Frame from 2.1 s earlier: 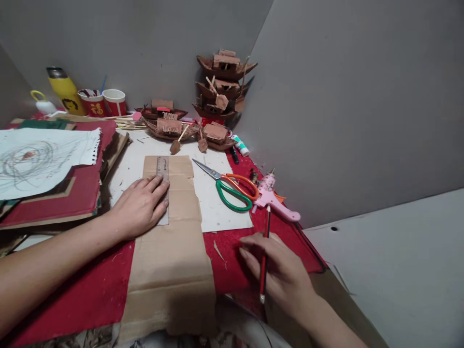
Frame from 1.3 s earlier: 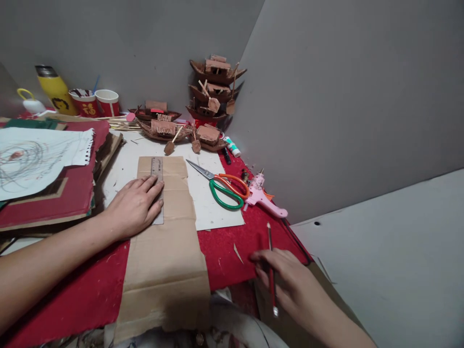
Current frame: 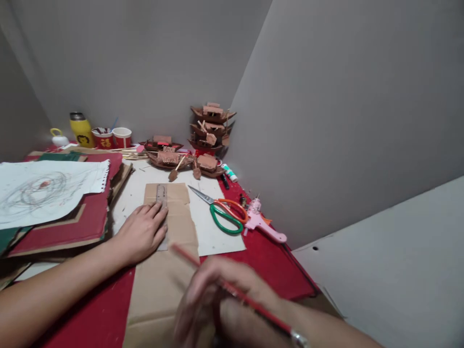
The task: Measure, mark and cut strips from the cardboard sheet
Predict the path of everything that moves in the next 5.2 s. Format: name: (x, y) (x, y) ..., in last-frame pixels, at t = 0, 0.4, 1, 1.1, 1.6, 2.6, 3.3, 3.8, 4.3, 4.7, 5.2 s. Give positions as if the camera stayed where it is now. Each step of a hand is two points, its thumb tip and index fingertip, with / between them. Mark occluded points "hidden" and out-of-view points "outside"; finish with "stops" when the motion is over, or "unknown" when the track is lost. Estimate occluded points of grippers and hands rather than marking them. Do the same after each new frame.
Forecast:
red pencil: hidden hidden (217, 229) (212, 205) (198, 207) (197, 209) (196, 210) (196, 211) stops

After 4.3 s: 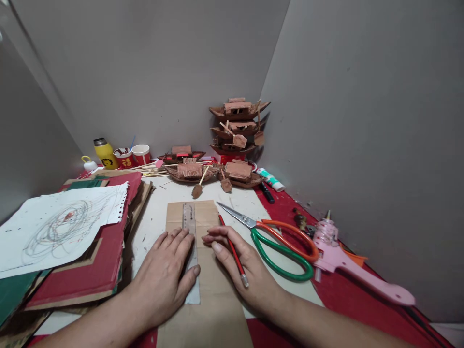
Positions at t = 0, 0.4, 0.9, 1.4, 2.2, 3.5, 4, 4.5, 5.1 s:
left hand: (193, 264)/(195, 237) (185, 258)/(196, 238) (187, 258)/(196, 239) (188, 258)/(197, 250) (187, 258)/(195, 241) unknown

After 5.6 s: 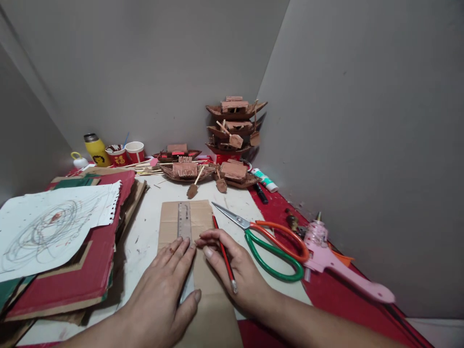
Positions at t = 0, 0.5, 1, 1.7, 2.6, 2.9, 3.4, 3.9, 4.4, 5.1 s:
left hand: (192, 290)/(196, 247) (184, 266)/(196, 244) (180, 268)/(191, 244) (179, 270)/(192, 244) (179, 268)/(195, 245) (177, 268)/(195, 245) (180, 268)/(196, 244) stops
right hand: (204, 248)/(201, 241) (205, 254)/(202, 245) (205, 256)/(202, 246) (205, 254)/(201, 246) (205, 255)/(200, 245) stops

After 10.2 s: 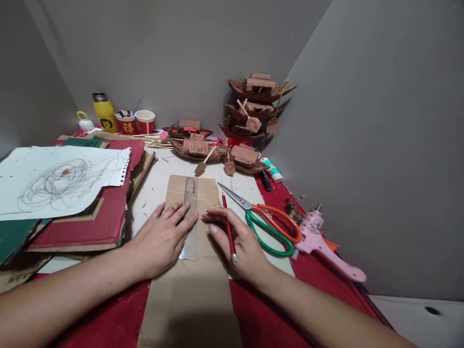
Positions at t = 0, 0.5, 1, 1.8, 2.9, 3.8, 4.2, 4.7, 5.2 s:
red pencil: (229, 229) (229, 229) (233, 231) (259, 243) (268, 236) (261, 236) stops
right hand: (211, 226)/(208, 216) (210, 227)/(207, 215) (214, 227)/(211, 216) (243, 231)/(222, 211) (231, 224)/(225, 220) (229, 224)/(220, 216) (229, 224)/(219, 216) (230, 223)/(220, 215) (226, 222)/(218, 217)

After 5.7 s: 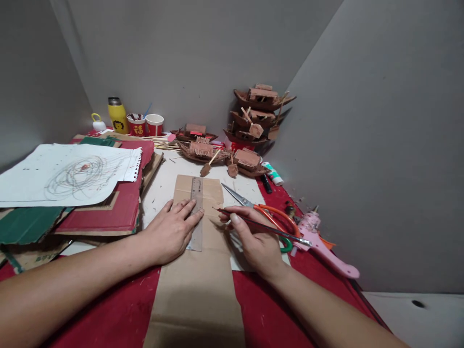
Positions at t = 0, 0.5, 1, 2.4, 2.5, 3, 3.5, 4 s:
red pencil: (262, 226) (262, 223) (260, 225) (248, 235) (251, 233) (252, 234) (267, 225) (268, 227)
long brown cardboard sheet: (197, 257) (197, 257) (197, 257) (201, 249) (200, 246) (196, 247) (203, 250) (207, 254)
metal ruler: (196, 212) (196, 212) (196, 212) (204, 210) (203, 206) (195, 206) (206, 205) (220, 261)
right hand: (232, 214)/(224, 211) (232, 216)/(226, 221) (231, 213)/(221, 209) (227, 217)/(223, 201) (229, 216)/(224, 201) (232, 215)/(228, 199) (235, 212)/(220, 203) (234, 214)/(222, 202)

